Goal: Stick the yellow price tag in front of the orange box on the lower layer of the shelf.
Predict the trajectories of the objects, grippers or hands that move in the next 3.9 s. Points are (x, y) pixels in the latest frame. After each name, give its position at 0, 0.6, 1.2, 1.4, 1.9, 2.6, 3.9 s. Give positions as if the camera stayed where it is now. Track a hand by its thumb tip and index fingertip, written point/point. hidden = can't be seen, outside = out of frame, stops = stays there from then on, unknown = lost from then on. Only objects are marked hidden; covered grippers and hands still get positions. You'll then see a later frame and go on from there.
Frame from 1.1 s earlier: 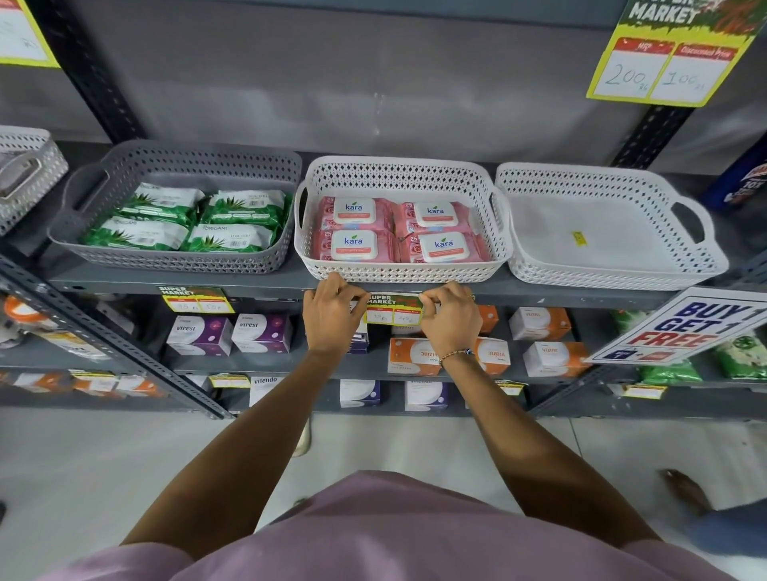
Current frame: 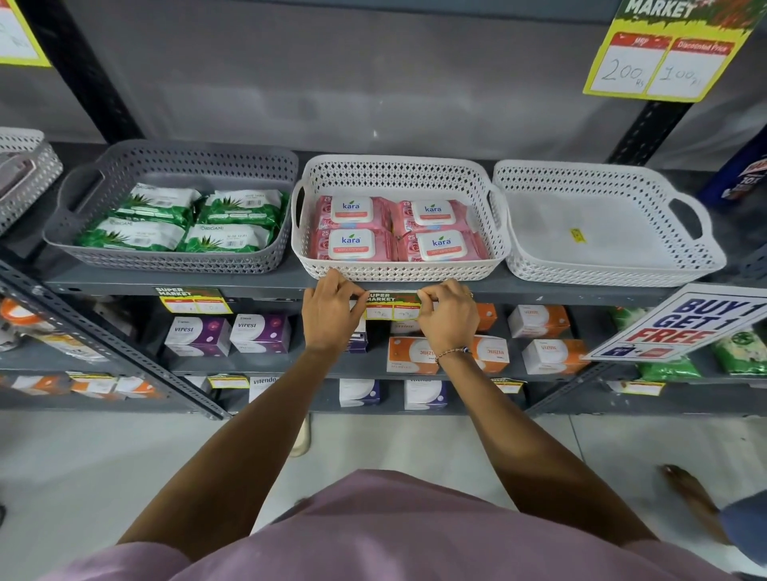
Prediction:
left hand: (364, 296)/(356, 299) (363, 295)/(355, 298) (364, 293)/(352, 298) (374, 294)/(363, 290) (386, 289)/(365, 296) (343, 299)/(367, 288) (345, 287)/(349, 273)
right hand: (425, 303)/(423, 304) (422, 299)/(424, 305) (420, 291)/(434, 288) (412, 292)/(439, 283) (394, 294)/(439, 288) (429, 289)/(440, 286) (428, 299)/(426, 301)

